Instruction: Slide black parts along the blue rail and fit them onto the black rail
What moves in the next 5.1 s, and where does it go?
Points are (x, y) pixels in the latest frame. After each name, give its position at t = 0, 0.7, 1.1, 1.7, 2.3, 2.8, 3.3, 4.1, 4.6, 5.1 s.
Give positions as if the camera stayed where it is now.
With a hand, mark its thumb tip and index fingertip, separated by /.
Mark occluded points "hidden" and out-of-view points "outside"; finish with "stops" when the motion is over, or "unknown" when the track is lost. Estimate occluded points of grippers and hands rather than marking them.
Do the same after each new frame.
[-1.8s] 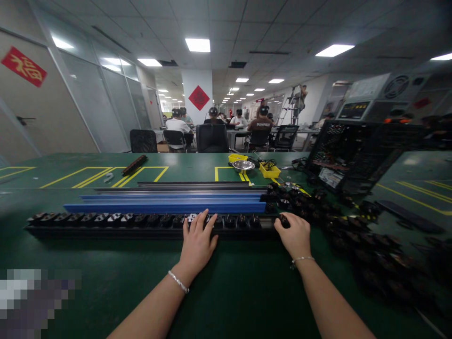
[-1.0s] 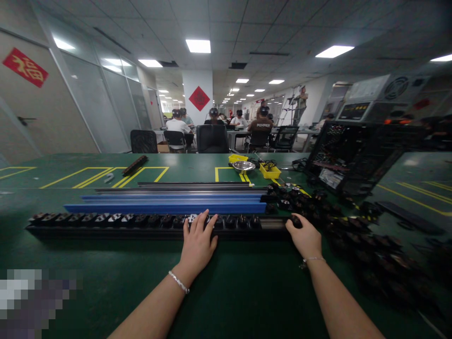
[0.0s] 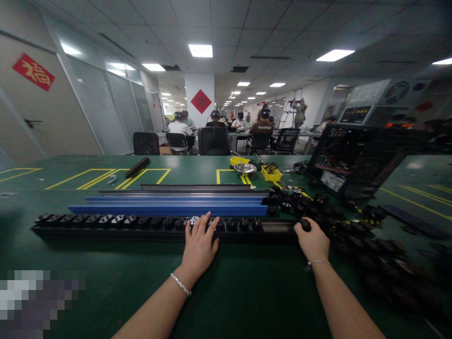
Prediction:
black plastic socket module: (305, 225) (307, 225) (317, 229) (306, 216) hidden hidden hidden hidden hidden hidden
black plastic socket module: (256, 225) (256, 225) (256, 225) (256, 225) (256, 225) (257, 225) (263, 225) (267, 225) (269, 224) (273, 224)
right hand: (298, 224)/(301, 220) (300, 223)/(302, 218) (309, 228)/(312, 226) (302, 216)/(303, 210) (292, 217)/(288, 209) (254, 224)/(252, 215) (259, 224)/(258, 218) (265, 224)/(263, 218) (264, 223)/(266, 217) (268, 224)/(270, 217)

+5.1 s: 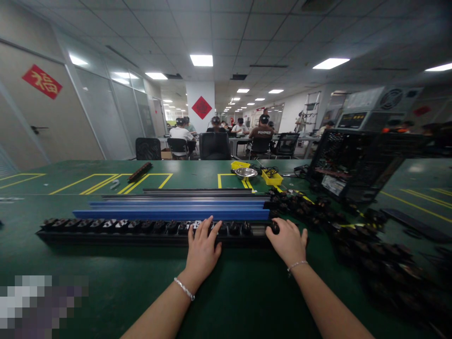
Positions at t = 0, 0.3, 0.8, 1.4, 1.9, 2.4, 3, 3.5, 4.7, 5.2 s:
black plastic socket module: (275, 228) (276, 228) (280, 228) (282, 227) (285, 227) (288, 226) (292, 226) (295, 226) (300, 226) (305, 226)
right hand: (270, 228)/(272, 221) (271, 228)/(276, 221) (275, 228)/(277, 222) (278, 228)/(280, 221) (282, 227)/(283, 221) (286, 227)/(285, 220) (289, 228)/(288, 219) (291, 227)/(291, 217) (293, 227)/(295, 222) (297, 228)/(299, 222)

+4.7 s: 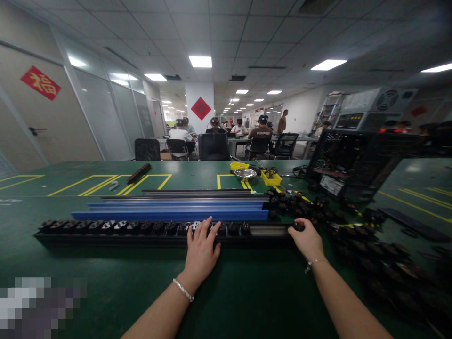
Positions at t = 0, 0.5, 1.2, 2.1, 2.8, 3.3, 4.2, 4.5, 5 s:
black plastic socket module: (299, 226) (303, 226) (305, 226) (313, 227) (298, 219) hidden hidden hidden hidden
right hand: (292, 227)/(294, 222) (296, 228)/(298, 222) (298, 227)/(300, 223) (304, 228)/(307, 225) (290, 219)/(293, 215) (301, 214)/(298, 214) (242, 228)/(243, 222) stops

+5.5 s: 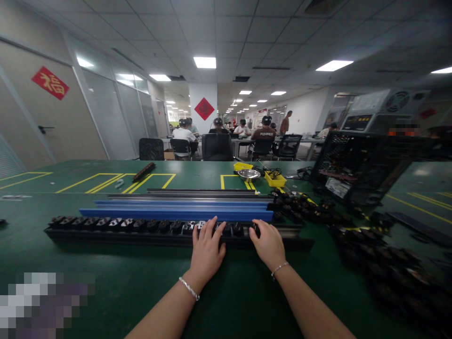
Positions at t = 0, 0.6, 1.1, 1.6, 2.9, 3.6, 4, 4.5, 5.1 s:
black plastic socket module: (256, 229) (257, 230) (258, 229) (259, 228) (262, 228) (264, 228) (266, 228) stops
left hand: (220, 242)/(226, 224) (229, 248)/(236, 230) (238, 266)/(246, 244) (239, 267)/(247, 244) unknown
right hand: (252, 228)/(252, 221) (253, 229)/(253, 222) (253, 228)/(254, 223) (253, 227)/(255, 223) (257, 228)/(260, 225) (260, 228)/(262, 224) (262, 228)/(263, 223) stops

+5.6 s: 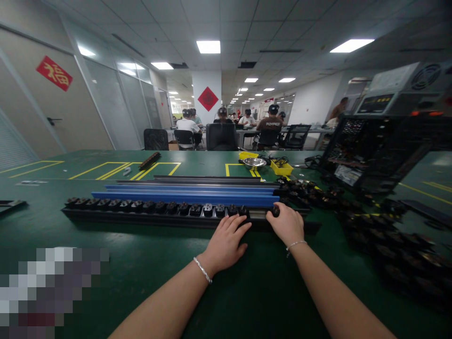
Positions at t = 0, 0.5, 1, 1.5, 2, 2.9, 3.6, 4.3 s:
black plastic socket module: (275, 211) (276, 211) (279, 211) (280, 211) (280, 212) (282, 211) (284, 211) (287, 211)
right hand: (271, 212)/(273, 205) (272, 211)/(274, 205) (274, 212)/(276, 206) (276, 212)/(278, 205) (276, 212)/(278, 205) (278, 213)/(282, 205) (280, 213)/(283, 205) (283, 213)/(286, 208)

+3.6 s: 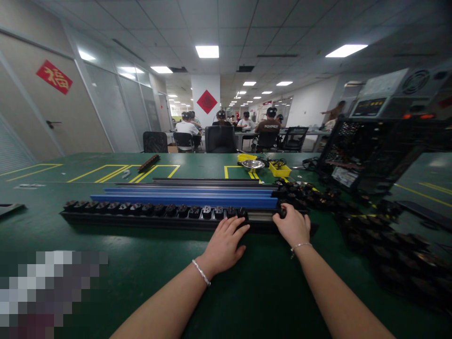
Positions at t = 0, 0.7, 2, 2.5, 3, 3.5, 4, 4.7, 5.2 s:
black plastic socket module: (282, 213) (285, 213) (290, 214) (291, 215) (292, 214) (294, 214) (296, 215) (298, 215) (300, 214)
right hand: (278, 215)/(281, 207) (281, 215)/(285, 210) (285, 215)/(287, 211) (285, 214)/(288, 210) (288, 215)/(287, 213) (287, 215)/(293, 210) (290, 214)/(294, 209) (291, 215)/(295, 209) (294, 215)/(298, 209)

